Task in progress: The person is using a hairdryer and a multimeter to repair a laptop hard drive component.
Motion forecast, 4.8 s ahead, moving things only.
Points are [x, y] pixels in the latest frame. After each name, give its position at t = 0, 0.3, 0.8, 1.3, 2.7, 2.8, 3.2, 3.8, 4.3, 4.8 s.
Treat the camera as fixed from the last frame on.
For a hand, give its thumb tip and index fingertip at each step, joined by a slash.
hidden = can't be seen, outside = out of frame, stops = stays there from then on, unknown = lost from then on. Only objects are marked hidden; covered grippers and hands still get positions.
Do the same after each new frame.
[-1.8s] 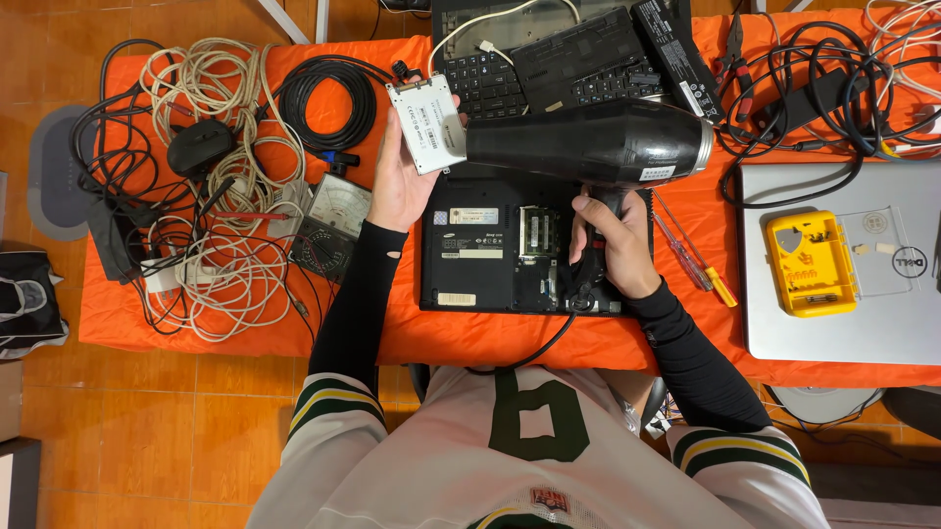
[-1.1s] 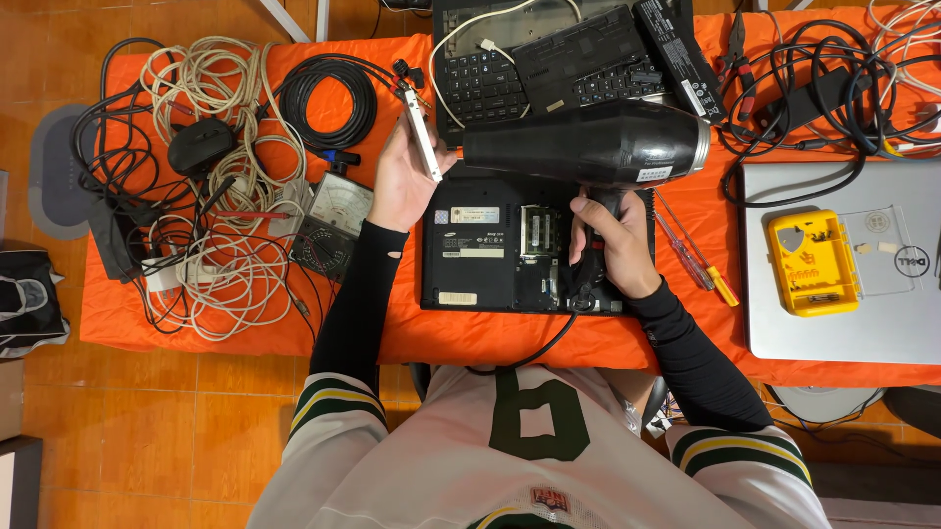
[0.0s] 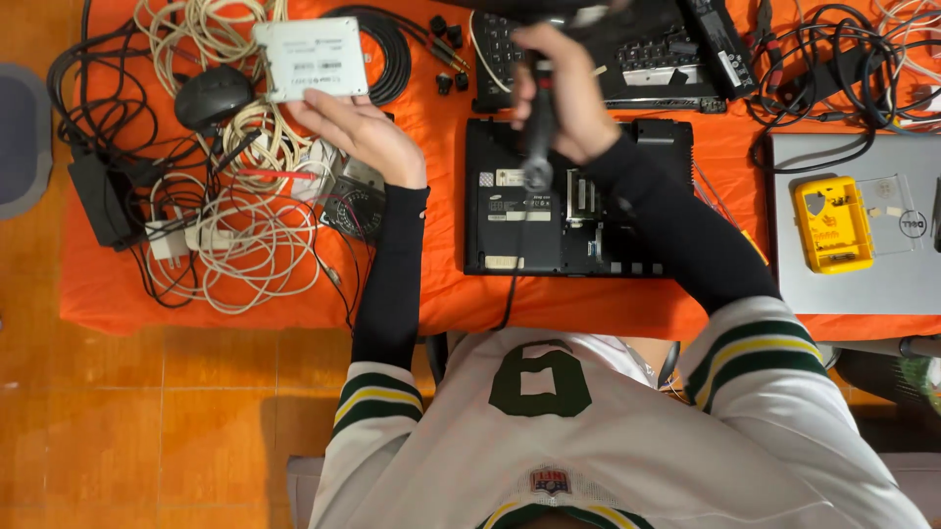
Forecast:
black hair dryer: [556, 12] outside [411, 27] [399, 77] stops
white-labelled laptop drive: [312, 59] [330, 55] [353, 43] [522, 88] [556, 170] [556, 178] [549, 179] [544, 178] [556, 189] [552, 199]
left hand: [319, 79]/[318, 63] [317, 68]/[309, 48] [326, 68]/[307, 40] [493, 103]/[493, 73] [530, 186]/[549, 163] [531, 195]/[564, 153] [537, 192]/[553, 153] [528, 180]/[542, 168] [545, 183]/[555, 180] [557, 194]/[562, 176]
right hand: [524, 35]/[531, 79] [420, 28]/[422, 47] [395, 68]/[411, 74] [588, 111]/[564, 105] [580, 188]/[574, 189] [577, 197]/[569, 198] [560, 207]/[563, 201] [547, 226]/[577, 158] [548, 232]/[582, 144] [551, 233]/[577, 152]

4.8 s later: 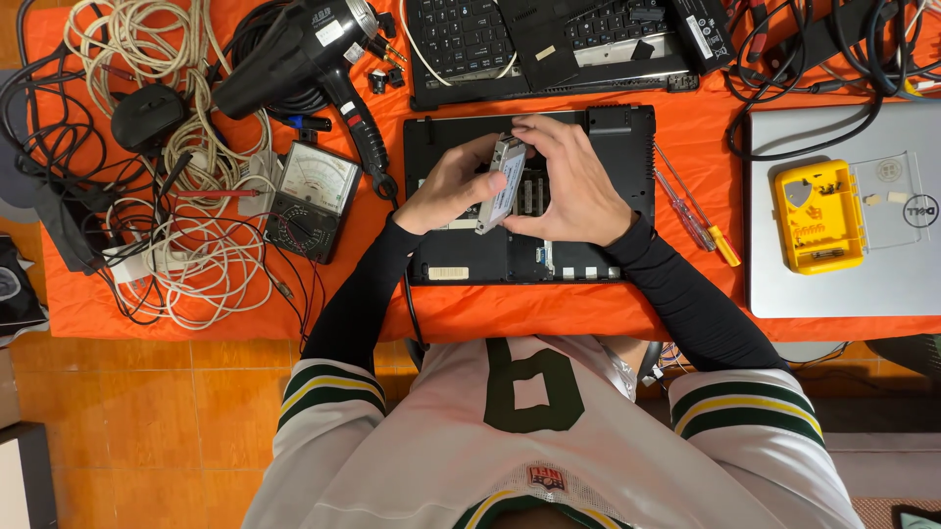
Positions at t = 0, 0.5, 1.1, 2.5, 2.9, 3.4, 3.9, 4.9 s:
white-labelled laptop drive: [501, 184] [502, 173] [527, 165] [542, 157] [538, 161] [563, 173] [582, 166] [582, 166]
red multimeter probe: [225, 193] [225, 193] [225, 193] [225, 193] hidden hidden hidden [587, 118]
black multimeter probe: [175, 172] [175, 172] [175, 172] hidden [155, 138] [172, 110] [506, 143] [569, 121]
left hand: [501, 181]/[519, 152] [483, 164]/[509, 158] [470, 137]/[500, 123] [175, 153]/[167, 147] [149, 161]/[137, 155] [164, 153]/[154, 138] [480, 154]/[493, 140] [595, 129]/[607, 98]
right hand: [507, 219]/[521, 129] [506, 221]/[526, 122] [534, 217]/[556, 115] [553, 183]/[561, 128] [548, 184]/[553, 133] [563, 161]/[564, 129] [507, 164]/[514, 128] [604, 114]/[621, 96]

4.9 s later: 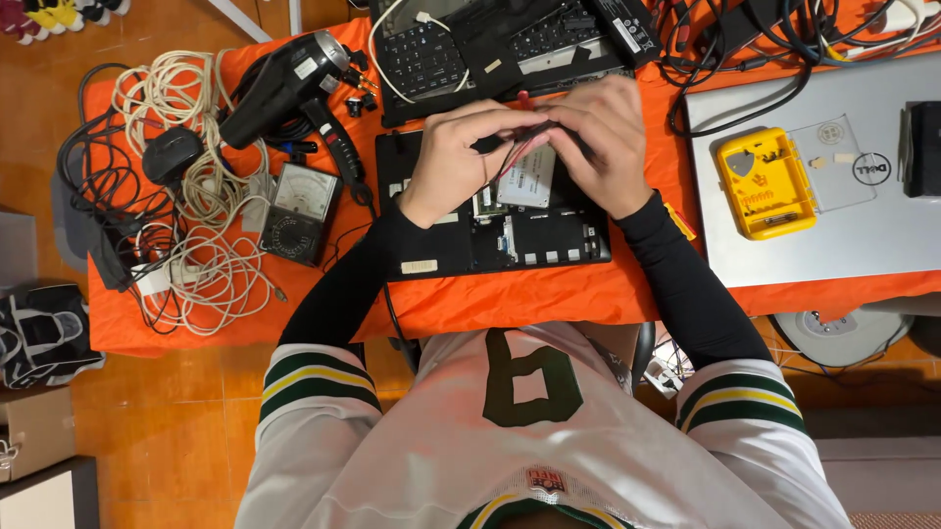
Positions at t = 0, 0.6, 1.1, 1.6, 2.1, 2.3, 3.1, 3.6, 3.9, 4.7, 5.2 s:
white-labelled laptop drive: [526, 172] [526, 172] [526, 172] [537, 162] [556, 170] [564, 176] [497, 199] [499, 201] stops
red multimeter probe: [526, 134] [507, 103] [491, 105] [478, 109] [420, 88] [414, 84] [426, 99] [428, 119] [437, 124] [441, 131] [443, 130]
black multimeter probe: [507, 137] [586, 110] [594, 127] [573, 100] [580, 118] [579, 123] [485, 144] [498, 131] [529, 140] [517, 141] [521, 139]
left hand: [536, 142]/[538, 115] [484, 94]/[481, 90] [485, 109]/[485, 94] [473, 106]/[477, 102] [411, 86]/[420, 80] [401, 85]/[413, 77] [418, 94]/[428, 88] [428, 113]/[436, 110] [434, 119]/[439, 115] [438, 122]/[443, 123] [439, 121]/[445, 122]
right hand: [545, 130]/[553, 113] [581, 112]/[586, 105] [593, 120]/[591, 110] [561, 210]/[579, 120] [574, 226]/[583, 131] [580, 225]/[587, 135] [513, 245]/[492, 163] [512, 179]/[504, 156] [518, 153]/[511, 146] [513, 157]/[510, 154] [515, 157]/[510, 154]

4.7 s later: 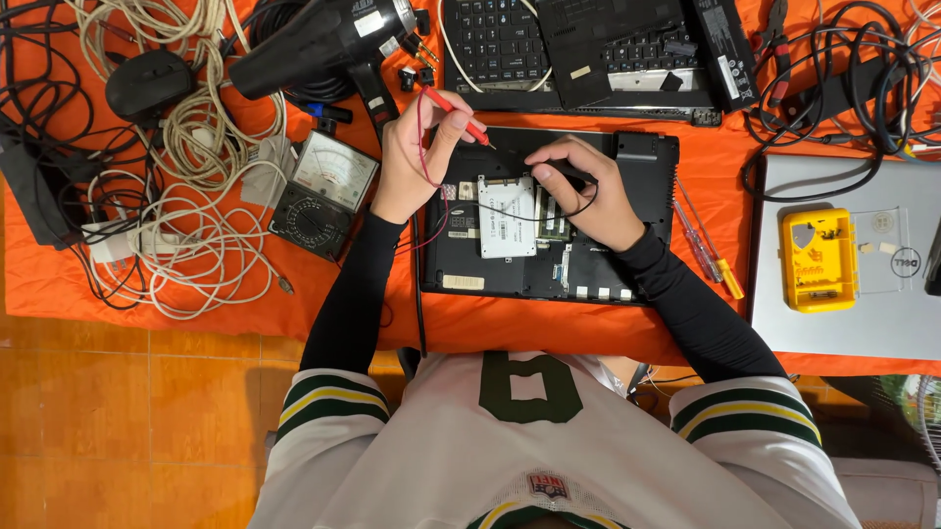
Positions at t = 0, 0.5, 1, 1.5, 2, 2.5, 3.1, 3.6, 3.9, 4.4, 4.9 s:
red multimeter probe: [457, 116] [460, 115] [466, 121] [470, 129] [467, 125] [466, 120] [468, 128] [481, 144] stops
black multimeter probe: [570, 172] [574, 171] [578, 169] [577, 166] [578, 163] [573, 167] [582, 171] [566, 176] [558, 181] stops
left hand: [466, 112]/[465, 110] [467, 111]/[468, 110] [474, 115]/[474, 114] [481, 129]/[481, 125] [469, 126]/[478, 121] [470, 120]/[474, 118] [472, 124]/[470, 123] [487, 138]/[482, 136] [490, 145]/[484, 140] [487, 145]/[485, 145] [491, 146]/[489, 147]
right hand: [539, 170]/[533, 163] [541, 171]/[533, 163] [548, 165]/[537, 170] [548, 165]/[544, 179] [550, 161]/[542, 160] [541, 174]/[538, 163] [554, 175]/[545, 177] [539, 177]/[536, 180] [529, 186]/[527, 185] stops

